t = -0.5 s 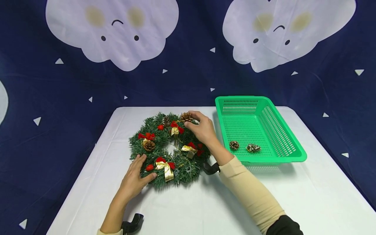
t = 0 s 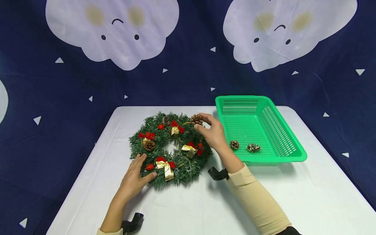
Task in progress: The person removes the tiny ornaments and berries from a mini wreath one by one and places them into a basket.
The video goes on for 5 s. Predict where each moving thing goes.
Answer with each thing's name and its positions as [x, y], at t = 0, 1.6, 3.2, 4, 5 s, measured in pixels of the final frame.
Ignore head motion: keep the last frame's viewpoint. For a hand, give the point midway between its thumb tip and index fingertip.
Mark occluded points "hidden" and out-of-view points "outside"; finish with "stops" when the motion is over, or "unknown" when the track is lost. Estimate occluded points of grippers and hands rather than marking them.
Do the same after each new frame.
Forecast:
brown pine cone: [197, 119] [228, 122] [239, 131] [241, 134] [242, 141]
right hand: [197, 120] [228, 122] [239, 130] [243, 134] [233, 125]

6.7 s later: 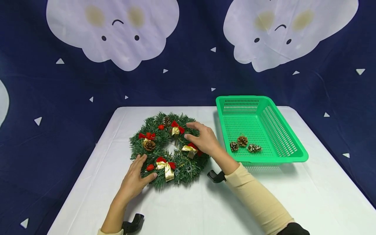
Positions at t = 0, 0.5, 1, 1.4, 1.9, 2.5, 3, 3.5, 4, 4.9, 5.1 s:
right hand: [186, 130] [174, 132] [170, 133] [165, 133] [154, 139] [148, 143] [148, 144] [148, 145] [148, 146] [148, 141] [150, 140]

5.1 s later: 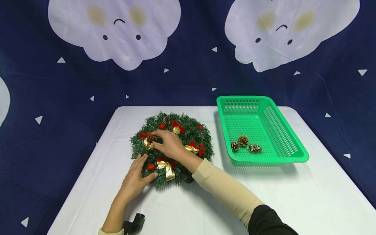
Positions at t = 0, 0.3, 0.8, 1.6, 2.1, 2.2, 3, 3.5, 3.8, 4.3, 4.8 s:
brown pine cone: [153, 139] [159, 136] [167, 132] [184, 126] [203, 125] [207, 125] [232, 125] [237, 126] [239, 127] [242, 131] [244, 135]
right hand: [151, 139] [157, 136] [166, 132] [183, 126] [203, 126] [207, 126] [233, 124] [239, 125] [241, 126] [242, 129] [245, 133]

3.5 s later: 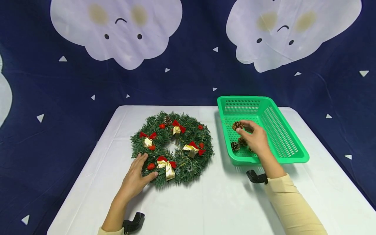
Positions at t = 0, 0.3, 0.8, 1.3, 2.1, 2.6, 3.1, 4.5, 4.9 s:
brown pine cone: [237, 126] [240, 128] [242, 131] [244, 135] [239, 154] stops
right hand: [239, 125] [241, 126] [243, 129] [245, 133] [247, 129] [248, 127] [242, 124] [198, 117] [190, 113]

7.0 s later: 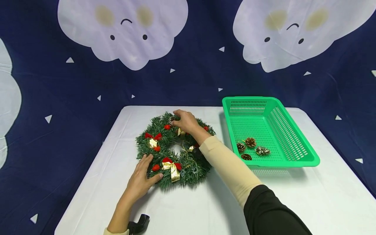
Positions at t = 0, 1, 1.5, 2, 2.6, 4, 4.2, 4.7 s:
white-tipped pine cone: [173, 120] [173, 119] [173, 119] [173, 118] [176, 117] [191, 119] [196, 120] [209, 122]
right hand: [172, 117] [171, 118] [171, 119] [171, 118] [172, 116] [191, 118] [195, 119] [208, 122]

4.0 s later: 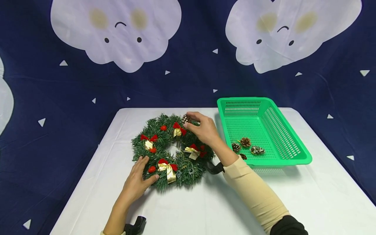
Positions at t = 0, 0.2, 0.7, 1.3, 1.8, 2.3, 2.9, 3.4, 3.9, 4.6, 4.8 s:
white-tipped pine cone: [186, 119] [191, 120] [203, 122] [216, 123] [223, 125] [229, 127] [239, 132] [244, 136] [245, 142] [249, 153] [249, 153]
right hand: [186, 119] [190, 119] [202, 122] [215, 122] [223, 124] [229, 126] [239, 130] [245, 135] [246, 140] [241, 135] [234, 136]

